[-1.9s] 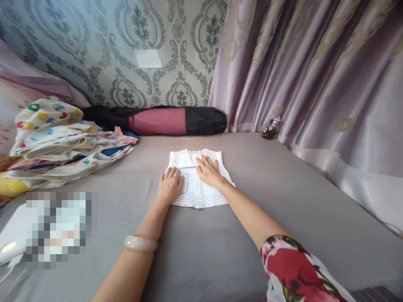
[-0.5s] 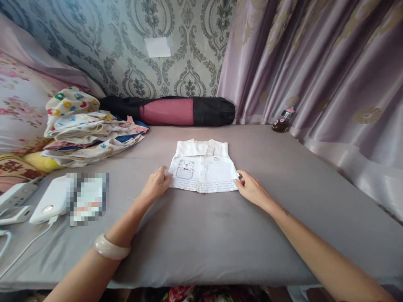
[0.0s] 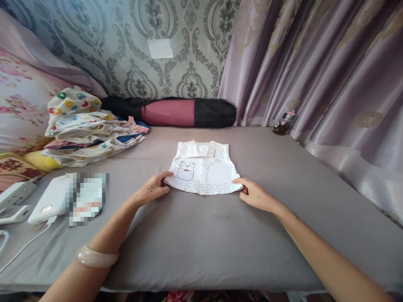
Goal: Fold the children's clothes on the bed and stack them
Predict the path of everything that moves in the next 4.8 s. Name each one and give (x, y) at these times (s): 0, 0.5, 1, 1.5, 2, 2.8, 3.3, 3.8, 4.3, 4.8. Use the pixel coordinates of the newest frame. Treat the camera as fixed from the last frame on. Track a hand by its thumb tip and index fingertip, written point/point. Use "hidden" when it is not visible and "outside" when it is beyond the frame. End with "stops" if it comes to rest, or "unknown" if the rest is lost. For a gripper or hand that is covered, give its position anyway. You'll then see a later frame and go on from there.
white baby shirt: (203, 168) (202, 161) (203, 152) stops
left hand: (169, 188)/(174, 175) (170, 170)/(176, 169) (177, 152)/(182, 147) (179, 149)/(181, 146) (180, 144)/(178, 149) (178, 143)/(175, 148) (179, 143)/(175, 148) (185, 142)/(180, 142) (199, 149)/(199, 145) (198, 147)/(199, 143)
right hand: (243, 193)/(232, 184) (233, 168)/(227, 167) (230, 148)/(227, 144) (227, 146)/(226, 145) (228, 145)/(231, 147) (229, 143)/(231, 147) (228, 142)/(231, 147) (224, 142)/(225, 141) (201, 150)/(199, 145) (201, 148)/(199, 143)

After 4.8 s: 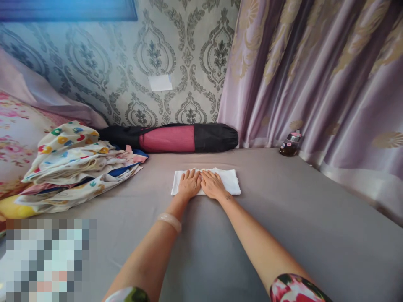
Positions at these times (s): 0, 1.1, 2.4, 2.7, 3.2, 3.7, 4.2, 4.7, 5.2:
left hand: (200, 178)/(200, 172) (187, 182)/(185, 174) (188, 179)/(183, 172) (190, 181)/(184, 175) (195, 181)/(191, 174) (195, 181)/(191, 175) (202, 183)/(202, 177) (176, 180)/(175, 176) (172, 179)/(174, 176)
right hand: (203, 179)/(200, 173) (223, 182)/(224, 173) (220, 176)/(224, 169) (219, 179)/(223, 173) (213, 178)/(215, 172) (212, 179)/(214, 173) (208, 181)/(207, 174) (196, 176)/(199, 170) (194, 180)/(197, 172)

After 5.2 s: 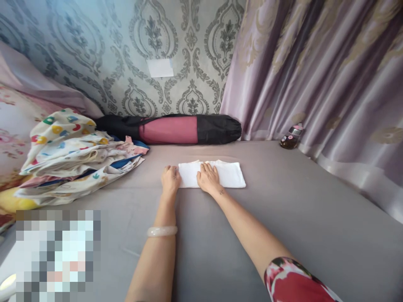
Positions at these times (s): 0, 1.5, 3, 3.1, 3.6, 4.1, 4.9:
left hand: (176, 171)/(177, 168) (171, 169)/(175, 166) (204, 173)/(202, 167) (203, 172)/(201, 166) (199, 172)/(197, 166) (200, 172)/(194, 165) (189, 165)/(190, 162)
right hand: (199, 172)/(201, 164) (180, 172)/(180, 165) (209, 170)/(208, 164) (211, 168)/(209, 163) (214, 168)/(214, 163) (223, 170)/(223, 162) (227, 168)/(223, 164)

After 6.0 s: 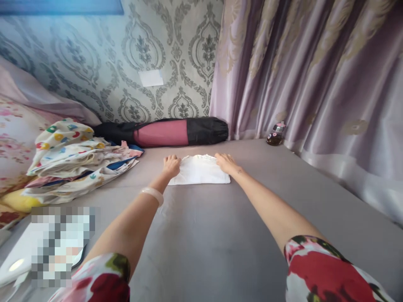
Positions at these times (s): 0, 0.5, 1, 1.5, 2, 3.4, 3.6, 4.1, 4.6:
white baby shirt: (200, 169) (200, 160) (201, 183) (201, 189) stops
left hand: (177, 165)/(180, 164) (173, 156)/(178, 153) (171, 185)/(179, 182) (168, 199)/(179, 195) (196, 182)/(198, 174) (195, 182)/(192, 173) (197, 185)/(194, 177) (192, 182)/(189, 175) (190, 182)/(186, 176)
right hand: (218, 162)/(214, 161) (226, 155)/(221, 152) (233, 185)/(225, 184) (234, 198)/(225, 198) (205, 183)/(200, 173) (204, 182)/(204, 174) (203, 184)/(204, 176) (207, 181)/(208, 173) (207, 182)/(209, 175)

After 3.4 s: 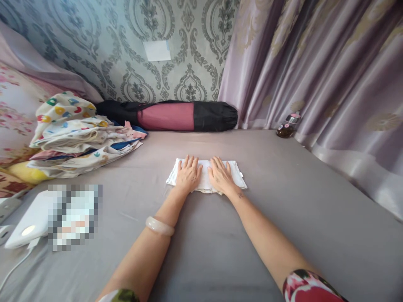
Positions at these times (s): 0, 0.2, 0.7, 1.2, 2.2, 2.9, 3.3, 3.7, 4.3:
left hand: (201, 168)/(198, 159) (202, 171)/(200, 163) (198, 167)/(194, 160) (196, 168)/(191, 162) (189, 167)/(183, 161) (190, 169)/(190, 165) (185, 168)/(188, 163) (182, 167)/(186, 163) (175, 163)/(179, 160)
right hand: (210, 169)/(210, 160) (209, 171)/(210, 162) (213, 168)/(215, 161) (213, 168)/(215, 162) (224, 167)/(231, 160) (213, 170)/(215, 162) (207, 168)/(210, 161) (198, 170)/(201, 162) (190, 171)/(193, 162)

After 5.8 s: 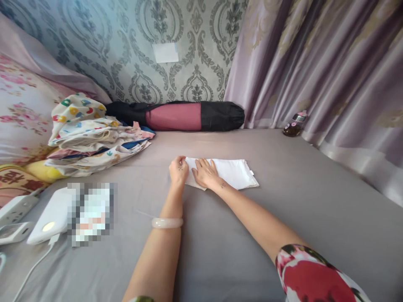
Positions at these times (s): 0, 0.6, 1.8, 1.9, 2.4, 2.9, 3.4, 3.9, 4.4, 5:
white baby shirt: (219, 173) (219, 173) (219, 173) (219, 173) (219, 173) (224, 178) (228, 180) (291, 176) (349, 173) (328, 174)
left hand: (183, 161)/(186, 158) (189, 163)/(192, 160) (209, 169)/(208, 163) (206, 167)/(204, 161) (200, 167)/(197, 161) (189, 169)/(185, 171) (195, 167)/(191, 168) (251, 157)/(248, 158) (292, 165)/(290, 166) (287, 170)/(284, 167)
right hand: (193, 167)/(195, 160) (206, 166)/(207, 160) (221, 167)/(222, 162) (224, 168)/(224, 161) (230, 169)/(228, 163) (249, 170)/(252, 177) (245, 173)/(247, 176) (297, 172)/(297, 175) unknown

